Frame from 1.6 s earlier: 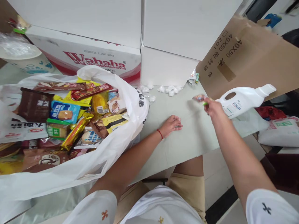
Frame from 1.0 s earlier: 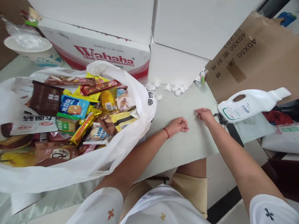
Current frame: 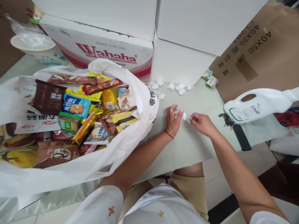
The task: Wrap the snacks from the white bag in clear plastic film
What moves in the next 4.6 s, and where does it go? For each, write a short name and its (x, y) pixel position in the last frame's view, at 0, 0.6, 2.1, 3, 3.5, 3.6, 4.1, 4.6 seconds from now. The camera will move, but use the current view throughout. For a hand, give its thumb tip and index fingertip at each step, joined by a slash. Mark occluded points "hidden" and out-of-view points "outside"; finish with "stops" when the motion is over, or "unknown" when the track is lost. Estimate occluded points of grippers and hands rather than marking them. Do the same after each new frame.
clear plastic film sheet: (184, 116) (199, 137) (171, 127) (198, 131) (175, 134) (172, 137) (176, 133) (174, 126)
left hand: (183, 111)/(180, 107) (187, 137)/(187, 133) (172, 130)/(172, 138) (176, 136)/(171, 134) (178, 135)/(173, 137) (178, 135)/(173, 137) (180, 138)/(173, 137) (175, 133)/(169, 133)
right hand: (190, 119)/(190, 121) (213, 137)/(213, 137) (211, 83)/(206, 88) (202, 120)/(206, 125) (176, 126)/(177, 129) (175, 133)/(177, 134) (180, 133)/(179, 134) (180, 134)/(179, 131)

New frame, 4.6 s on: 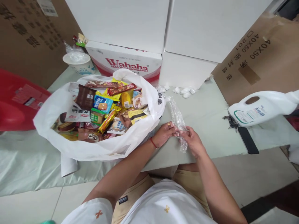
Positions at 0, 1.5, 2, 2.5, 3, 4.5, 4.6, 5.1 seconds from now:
clear plastic film sheet: (178, 123) (179, 131) (178, 132) (173, 136) (171, 136) (177, 128) (178, 129) (175, 128)
left hand: (178, 129)/(174, 129) (184, 140)/(177, 140) (173, 122)/(172, 130) (173, 122)/(171, 130) (170, 120)/(170, 129) (168, 117)/(166, 125) (167, 116)/(166, 124) (170, 117)/(167, 126)
right hand: (184, 130)/(183, 129) (185, 126)/(185, 126) (186, 125)/(185, 128) (175, 123)/(176, 127) (172, 128)/(173, 130) (188, 127)/(189, 130) (194, 128)/(195, 130) (180, 126)/(181, 121)

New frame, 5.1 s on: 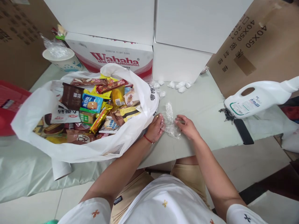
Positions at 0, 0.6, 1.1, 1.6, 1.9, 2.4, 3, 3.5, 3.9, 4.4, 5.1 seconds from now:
clear plastic film sheet: (170, 123) (174, 122) (178, 118) (173, 119) (176, 118) (173, 117) (176, 112) (179, 112) (184, 113) (184, 117) (183, 121)
left hand: (163, 113)/(162, 122) (162, 112)/(162, 121) (163, 112)/(162, 120) (161, 110)/(160, 119) (161, 110)/(160, 119) (165, 121)/(162, 117) (181, 123)/(184, 125) (179, 124)/(176, 113) (178, 127)/(174, 115) (174, 131)/(170, 116) unknown
right hand: (175, 121)/(176, 116) (185, 121)/(186, 121) (197, 118)/(198, 118) (184, 120)/(185, 121) (192, 119)/(194, 123) (189, 114)/(190, 118) (187, 113)/(189, 120) (192, 111)/(195, 116) (202, 104)/(202, 110) (204, 119)/(205, 122) (186, 105)/(188, 105)

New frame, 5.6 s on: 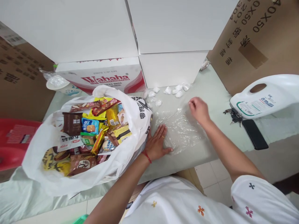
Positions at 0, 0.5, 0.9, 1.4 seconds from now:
clear plastic film sheet: (178, 128) (178, 129) (186, 128) (181, 133)
left hand: (171, 148)/(167, 128) (169, 149)/(163, 129) (172, 128)/(173, 124) (177, 124)/(172, 114)
right hand: (189, 104)/(187, 105) (184, 122)/(185, 113) (164, 151)/(161, 141) (184, 141)/(187, 129)

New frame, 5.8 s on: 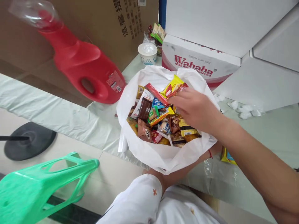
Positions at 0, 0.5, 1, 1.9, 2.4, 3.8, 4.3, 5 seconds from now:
clear plastic film sheet: (224, 172) (224, 172) (224, 172) (248, 167) (253, 170) (273, 172) (260, 162) (254, 155)
white snack packet: (141, 105) (160, 94) (246, 157) (237, 154) (239, 161) (238, 159) (233, 157) (238, 159)
blue biscuit packet: (230, 156) (230, 156) (230, 156) (230, 156) (235, 161) hidden hidden hidden
yellow snack packet: (225, 156) (225, 156) (225, 156) (225, 156) (234, 164) hidden hidden (246, 172)
right hand: (176, 105)/(169, 105) (181, 97)/(179, 97) (248, 165)/(244, 163) (211, 175)/(206, 174) (261, 204)/(253, 200) (241, 170)/(239, 156) (227, 162)/(231, 149) (258, 168)/(257, 158)

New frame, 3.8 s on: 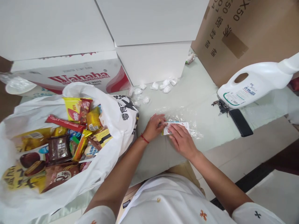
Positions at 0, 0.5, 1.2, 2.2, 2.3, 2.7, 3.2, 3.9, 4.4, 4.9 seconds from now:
clear plastic film sheet: (182, 125) (175, 124) (171, 121) (173, 123) (174, 123) (174, 129) (172, 130) (176, 129) (175, 130) (168, 131)
white snack packet: (177, 128) (175, 127) (178, 127) (178, 129) (178, 130) (173, 130) (167, 128) (176, 128) (177, 129) (171, 129)
left hand: (166, 123)/(163, 126) (149, 119)/(146, 123) (172, 129)/(177, 121) (173, 129)/(175, 127) (173, 129)/(174, 129) (170, 130)/(173, 131) (184, 134)/(187, 129) (175, 136)/(181, 128) (174, 136)/(181, 129) (158, 135)/(163, 131)
right hand: (173, 136)/(169, 127) (169, 136)/(164, 125) (184, 126)/(182, 118) (171, 113)/(172, 112) (173, 114)/(174, 114) (175, 134)/(172, 135) (175, 136)/(170, 132) (202, 129)/(200, 121) (189, 124)/(191, 127) (172, 134)/(173, 124)

